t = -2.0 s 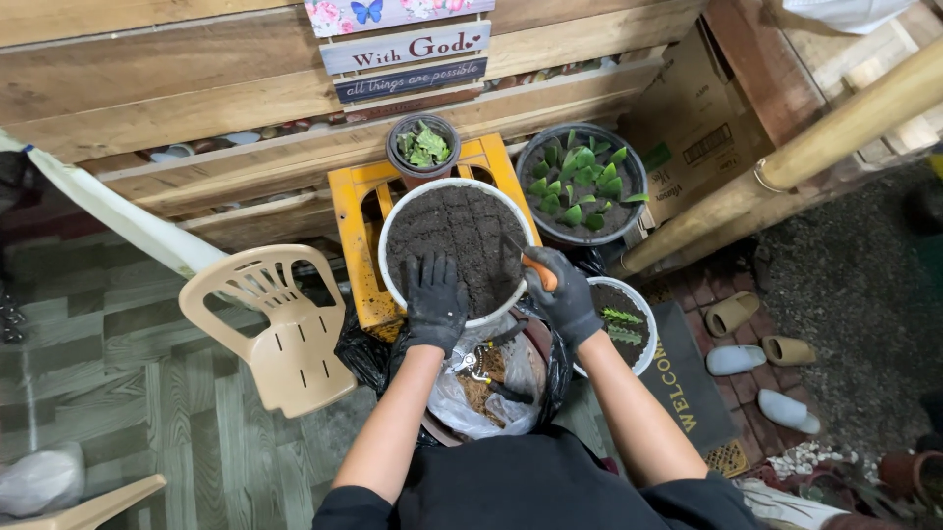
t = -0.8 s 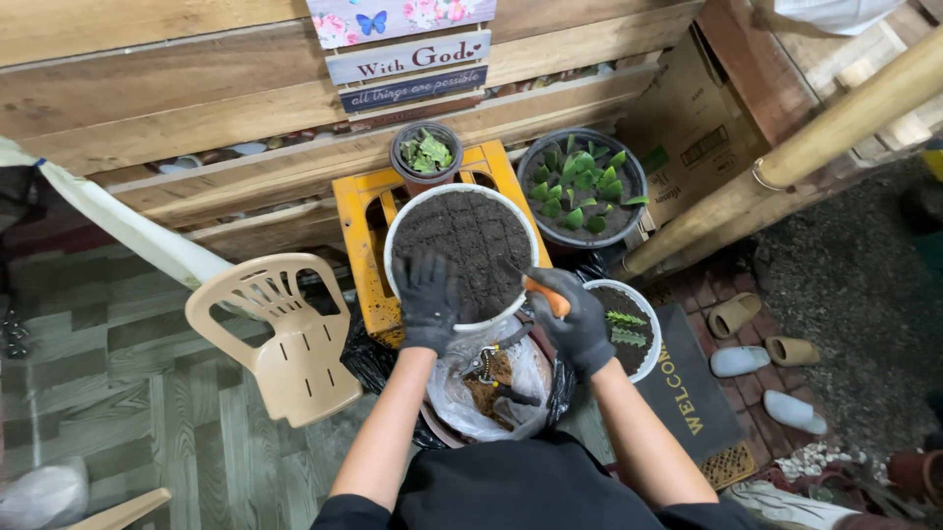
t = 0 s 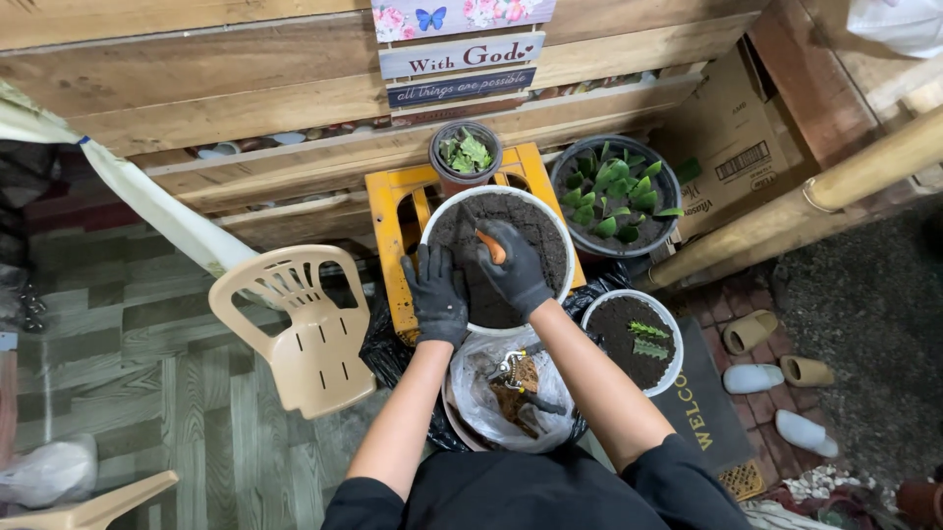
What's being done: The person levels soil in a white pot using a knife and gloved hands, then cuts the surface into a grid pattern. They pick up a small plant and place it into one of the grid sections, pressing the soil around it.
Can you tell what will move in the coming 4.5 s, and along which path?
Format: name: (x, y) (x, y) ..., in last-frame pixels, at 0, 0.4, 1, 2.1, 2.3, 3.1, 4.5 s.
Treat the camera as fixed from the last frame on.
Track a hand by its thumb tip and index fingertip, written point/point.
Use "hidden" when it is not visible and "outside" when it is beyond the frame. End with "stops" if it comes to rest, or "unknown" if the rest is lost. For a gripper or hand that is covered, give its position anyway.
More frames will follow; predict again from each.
knife with orange handle: (480, 236) (486, 263) (502, 313) (487, 267) (467, 250) (479, 304) (574, 341)
left hand: (460, 274)/(445, 252) (460, 275)/(446, 250) (460, 275)/(446, 248) (449, 270)/(426, 249) (447, 270)/(427, 249) (444, 269)/(426, 249) (482, 301)/(470, 270)
right hand: (480, 251)/(480, 225) (489, 280)/(488, 253) (504, 331)/(505, 304) (492, 286)/(491, 258) (470, 268)/(470, 242) (483, 322)/(483, 294) (609, 346)/(595, 332)

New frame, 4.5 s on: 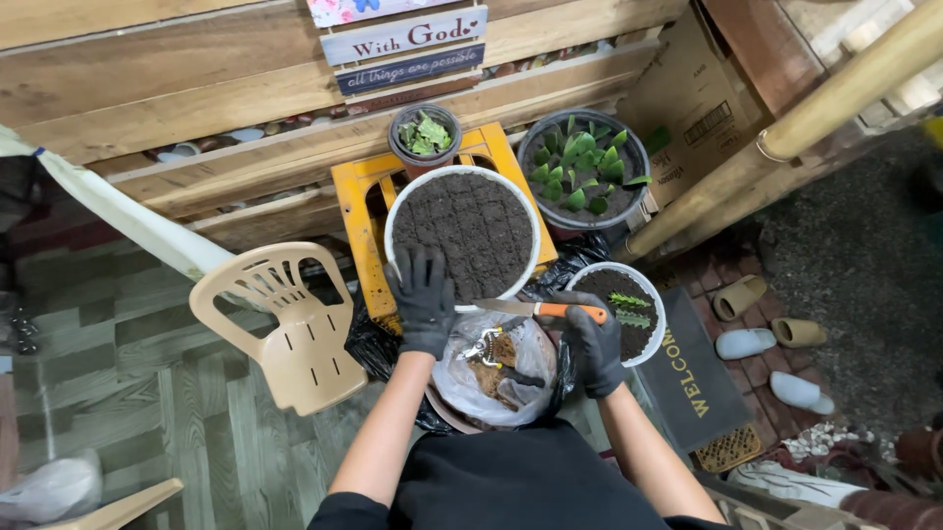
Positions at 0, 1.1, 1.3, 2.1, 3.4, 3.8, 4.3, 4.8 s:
knife with orange handle: (536, 308) (513, 352) (513, 349) (513, 349) (513, 349) (513, 349) (513, 349) (558, 299)
pale green succulent cutting: hidden hidden hidden hidden (490, 230) (494, 245) (473, 244) (448, 240)
left hand: (450, 279)/(435, 249) (472, 281)/(466, 258) (467, 258)/(451, 229) (465, 250)/(445, 225) (489, 243)/(471, 231) (496, 257)/(487, 247) (473, 257)/(462, 243) (447, 254)/(437, 248)
right hand: (573, 311)/(560, 299) (530, 335)/(523, 324) (532, 296)/(532, 289) (452, 132)/(448, 121) (501, 230)/(506, 221) (514, 254)/(512, 237) (544, 337)/(534, 331) (583, 287)/(573, 279)

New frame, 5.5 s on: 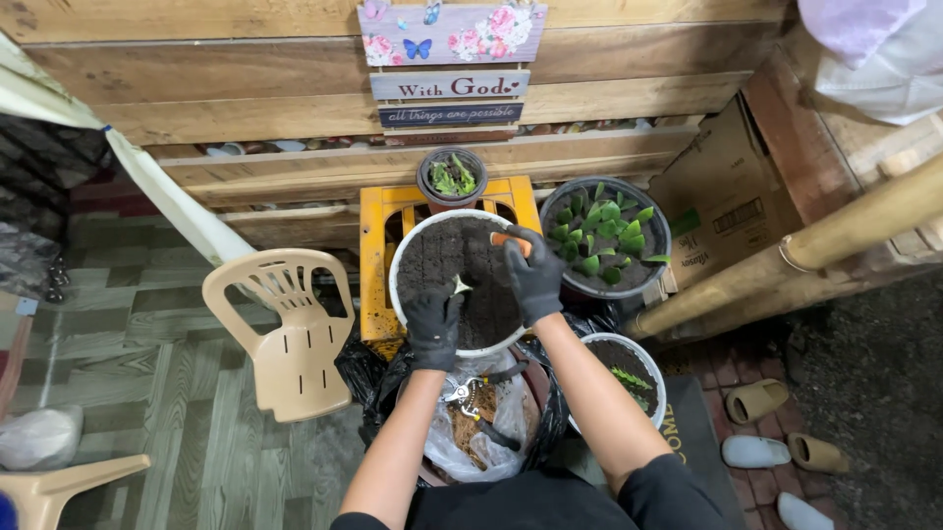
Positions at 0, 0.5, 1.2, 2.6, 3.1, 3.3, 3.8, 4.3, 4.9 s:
knife with orange handle: (498, 240) (479, 206) (473, 203) (455, 219) (476, 214) (458, 217) (460, 214) (457, 217) (450, 220)
right hand: (509, 242)/(514, 229) (476, 202)/(481, 192) (462, 202)/(471, 189) (446, 218)/(458, 208) (468, 210)/(476, 203) (449, 219)/(459, 208) (453, 218)/(465, 208) (450, 217)/(460, 208) (443, 225)/(453, 212)

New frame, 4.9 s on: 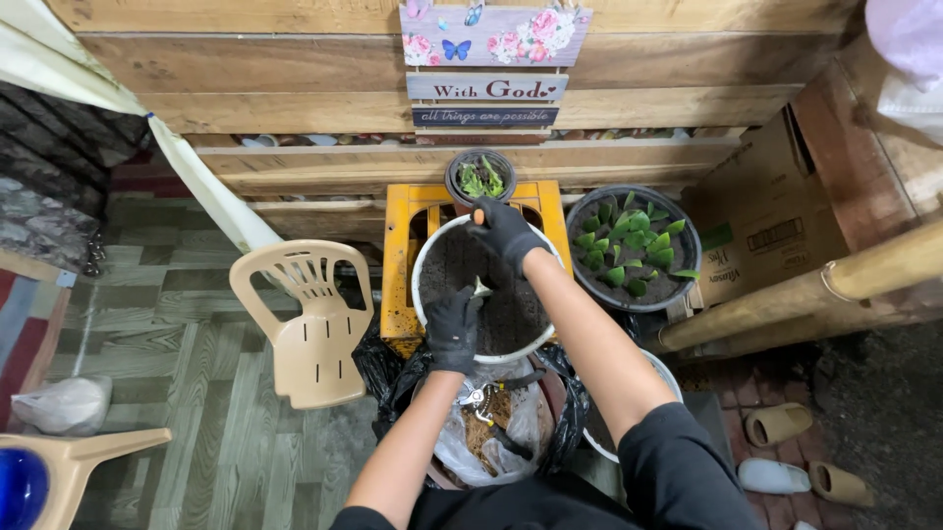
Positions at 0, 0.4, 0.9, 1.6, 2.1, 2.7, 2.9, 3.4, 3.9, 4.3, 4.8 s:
knife with orange handle: (474, 224) (487, 223) (515, 225) (527, 233) (533, 237) (546, 238) (541, 238) (536, 240) (538, 239) (561, 241) (563, 252)
pale green succulent cutting: (480, 289) (473, 234) (490, 231) (493, 231) (489, 235) (486, 236) (488, 236) (489, 235) (489, 233) (497, 254) (505, 265)
left hand: (477, 301)/(469, 291) (465, 241)/(462, 231) (483, 235)/(476, 228) (483, 237)/(482, 227) (475, 235)/(473, 229) (471, 237)/(475, 235) (471, 241)/(474, 238) (485, 244)/(482, 232) (475, 234)/(477, 234) (489, 254)/(493, 241) (508, 275)/(506, 238)
right hand: (467, 228)/(478, 216) (476, 227)/(487, 216) (512, 220)/(521, 209) (529, 231)/(535, 221) (540, 231)/(543, 225) (555, 231)/(561, 224) (548, 234)/(556, 224) (546, 235)/(551, 227) (548, 235)/(553, 226) (580, 231)/(582, 223) (576, 242)/(577, 236)

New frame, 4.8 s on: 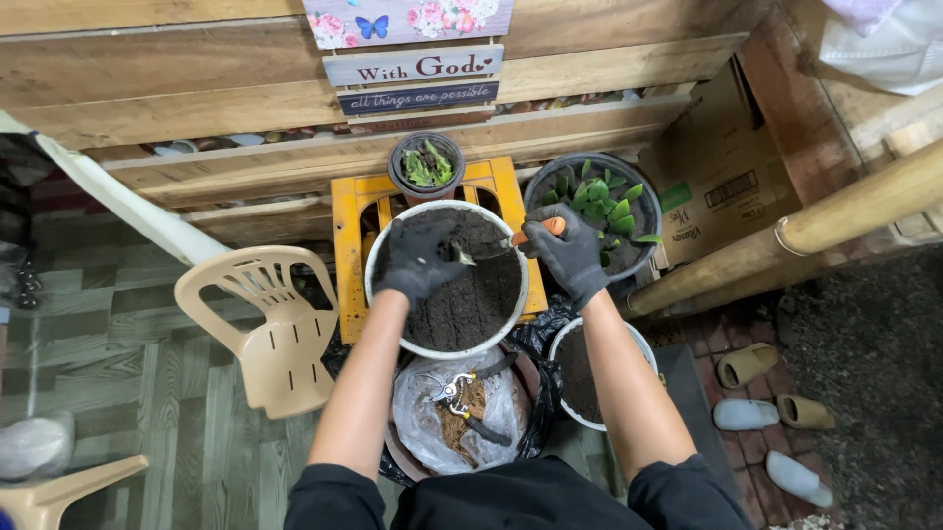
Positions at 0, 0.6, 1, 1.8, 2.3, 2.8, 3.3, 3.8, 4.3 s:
pale green succulent cutting: (463, 256) (466, 255) (461, 245) (445, 224) stops
left hand: (466, 267)/(461, 227) (458, 272)/(459, 234) (455, 234)/(458, 230) (434, 221)/(440, 205) (437, 225)/(444, 207) (438, 215)/(439, 208) (437, 219)/(444, 213) (444, 201)/(433, 201) (436, 236)/(435, 223)
right hand: (529, 227)/(530, 221) (530, 226)/(531, 222) (535, 227)/(536, 221) (536, 229)/(536, 225) (531, 230)/(532, 223) (525, 228)/(526, 220) (514, 225)/(516, 216) (522, 234)/(526, 221) (536, 247)/(538, 233)

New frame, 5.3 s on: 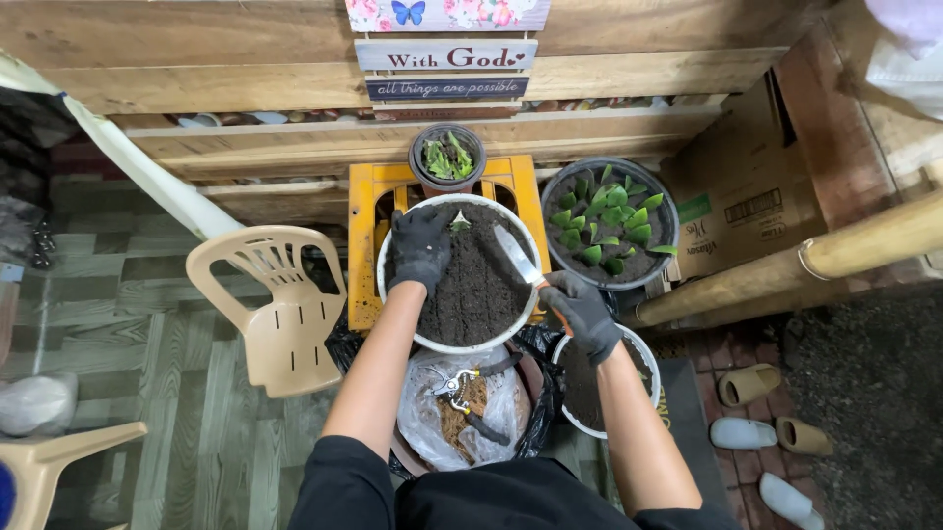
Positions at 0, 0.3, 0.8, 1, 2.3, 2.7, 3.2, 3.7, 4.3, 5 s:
knife with orange handle: (533, 277) (526, 267) (527, 268) (522, 252) (502, 251) (504, 250) (513, 263) (509, 275) (517, 288) (496, 307)
left hand: (439, 233)/(451, 212) (449, 236)/(445, 217) (450, 234)/(451, 221) (431, 227)/(441, 217) (456, 234)/(449, 223) (442, 238)/(444, 213) (471, 225)/(479, 215) (429, 184)/(429, 177) (445, 145)/(446, 143) (439, 267)/(446, 258)
right hand: (544, 290)/(538, 284) (534, 283)/(531, 271) (529, 281)/(528, 263) (526, 268)/(523, 244) (518, 263)/(505, 252) (521, 266)/(507, 251) (525, 269)/(516, 262) (522, 307)/(522, 279) (524, 316)/(525, 294) (500, 328)/(500, 308)

